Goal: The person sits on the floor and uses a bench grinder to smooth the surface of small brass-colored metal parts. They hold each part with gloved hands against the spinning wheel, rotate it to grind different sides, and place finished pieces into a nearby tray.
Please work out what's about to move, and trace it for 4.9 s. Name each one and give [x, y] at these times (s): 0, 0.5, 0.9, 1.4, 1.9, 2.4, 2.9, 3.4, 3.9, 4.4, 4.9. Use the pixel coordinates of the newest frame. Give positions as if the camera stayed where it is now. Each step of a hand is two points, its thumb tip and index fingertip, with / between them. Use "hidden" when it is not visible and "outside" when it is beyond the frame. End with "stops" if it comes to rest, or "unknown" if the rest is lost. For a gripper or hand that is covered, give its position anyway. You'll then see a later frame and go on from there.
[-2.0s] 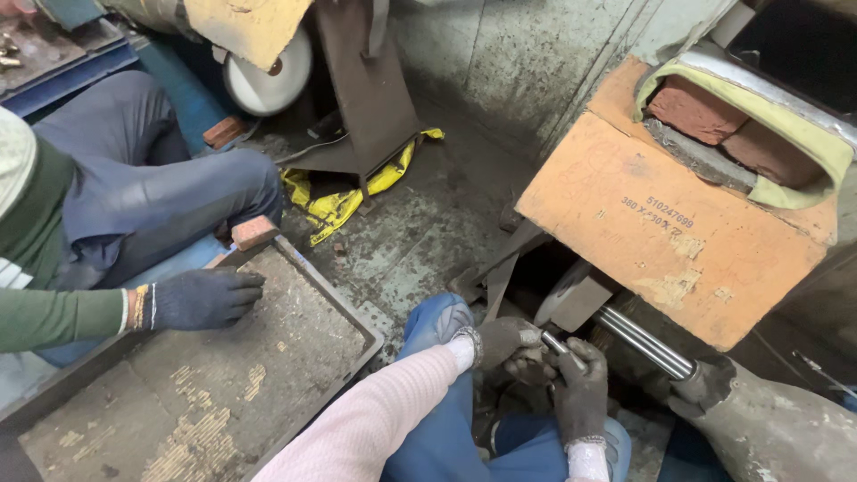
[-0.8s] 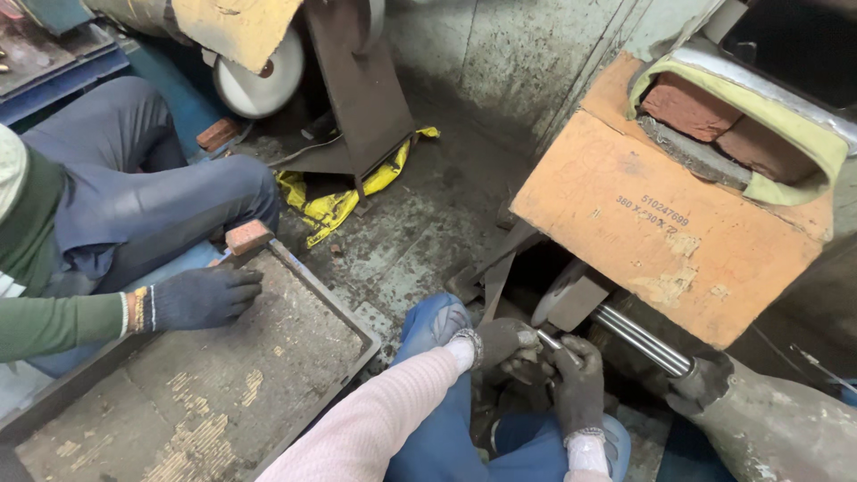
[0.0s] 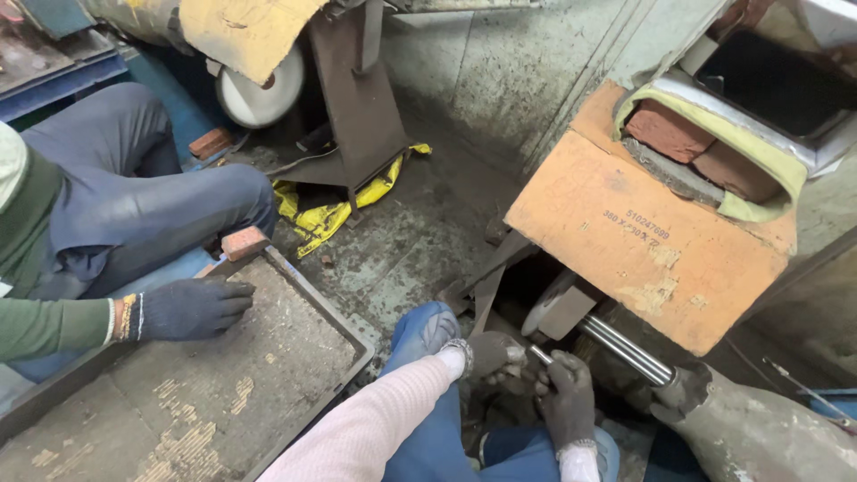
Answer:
right hand: [553, 365]/[553, 355] [548, 355]/[544, 363] [541, 358]/[535, 361] [554, 362]/[558, 353] [553, 349]/[539, 359] [552, 353]/[545, 363] [547, 353]/[543, 363] [548, 353]/[545, 365] [550, 354]/[550, 368] [553, 361]/[551, 354] [554, 359]/[553, 354]

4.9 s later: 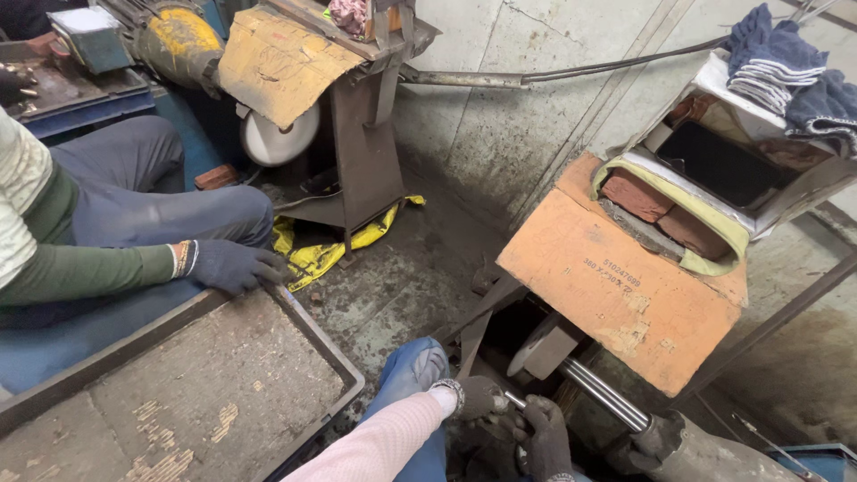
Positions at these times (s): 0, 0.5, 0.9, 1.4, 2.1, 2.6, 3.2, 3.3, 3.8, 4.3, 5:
right hand: [530, 403]/[529, 398] [522, 389]/[516, 395] [519, 389]/[514, 396] [524, 393]/[518, 402] [526, 401]/[525, 396] [530, 398]/[522, 407] [518, 409]/[528, 395] [521, 405]/[528, 394] [522, 398]/[516, 405] [525, 412]/[532, 402] [530, 396]/[526, 402]

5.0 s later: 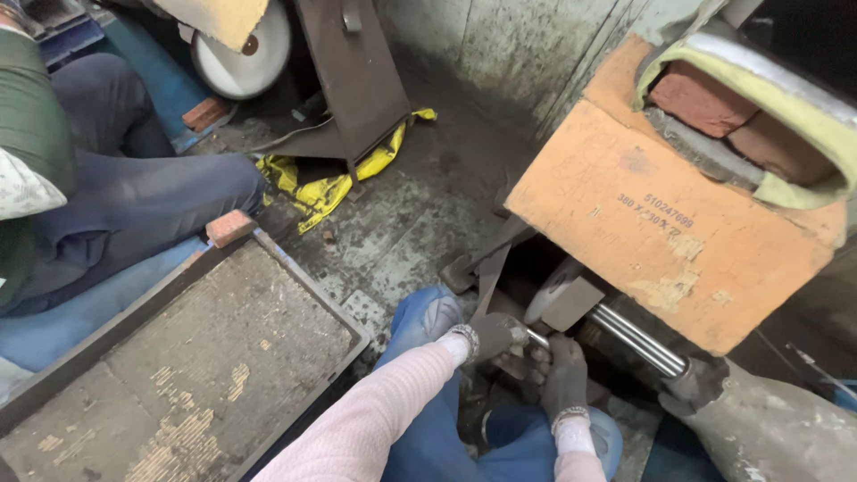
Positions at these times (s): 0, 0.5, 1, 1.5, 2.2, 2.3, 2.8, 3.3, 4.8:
right hand: [556, 337]/[551, 342] [553, 357]/[559, 344] [552, 347]/[552, 344] [559, 339]/[550, 347] [549, 356]/[555, 341] [549, 352]/[553, 341] [550, 342]/[542, 348] [546, 359]/[555, 345] [559, 349]/[560, 346]

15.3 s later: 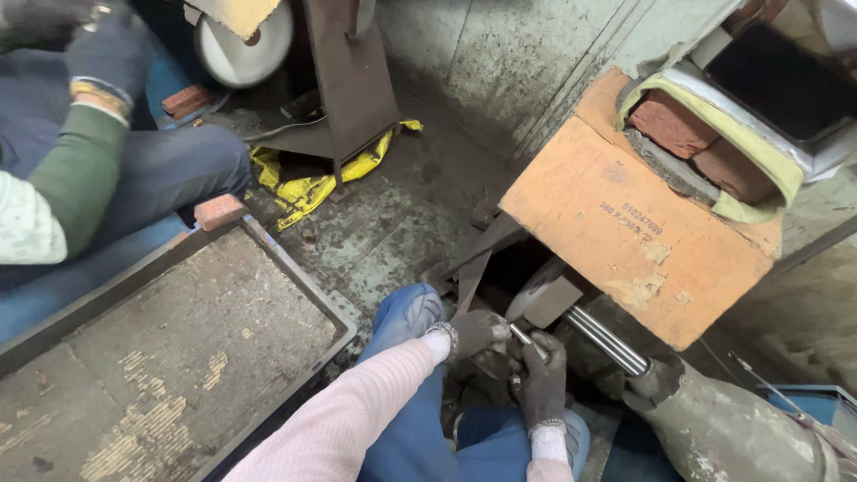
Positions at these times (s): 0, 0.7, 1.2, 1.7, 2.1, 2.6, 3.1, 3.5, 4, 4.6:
right hand: [526, 348]/[534, 337] [518, 343]/[517, 349] [531, 348]/[535, 338] [527, 338]/[521, 343] [530, 348]/[529, 352] [532, 339]/[532, 343] [528, 341]/[522, 348] [535, 340]/[538, 329] [525, 327]/[517, 333] [529, 339]/[535, 328]

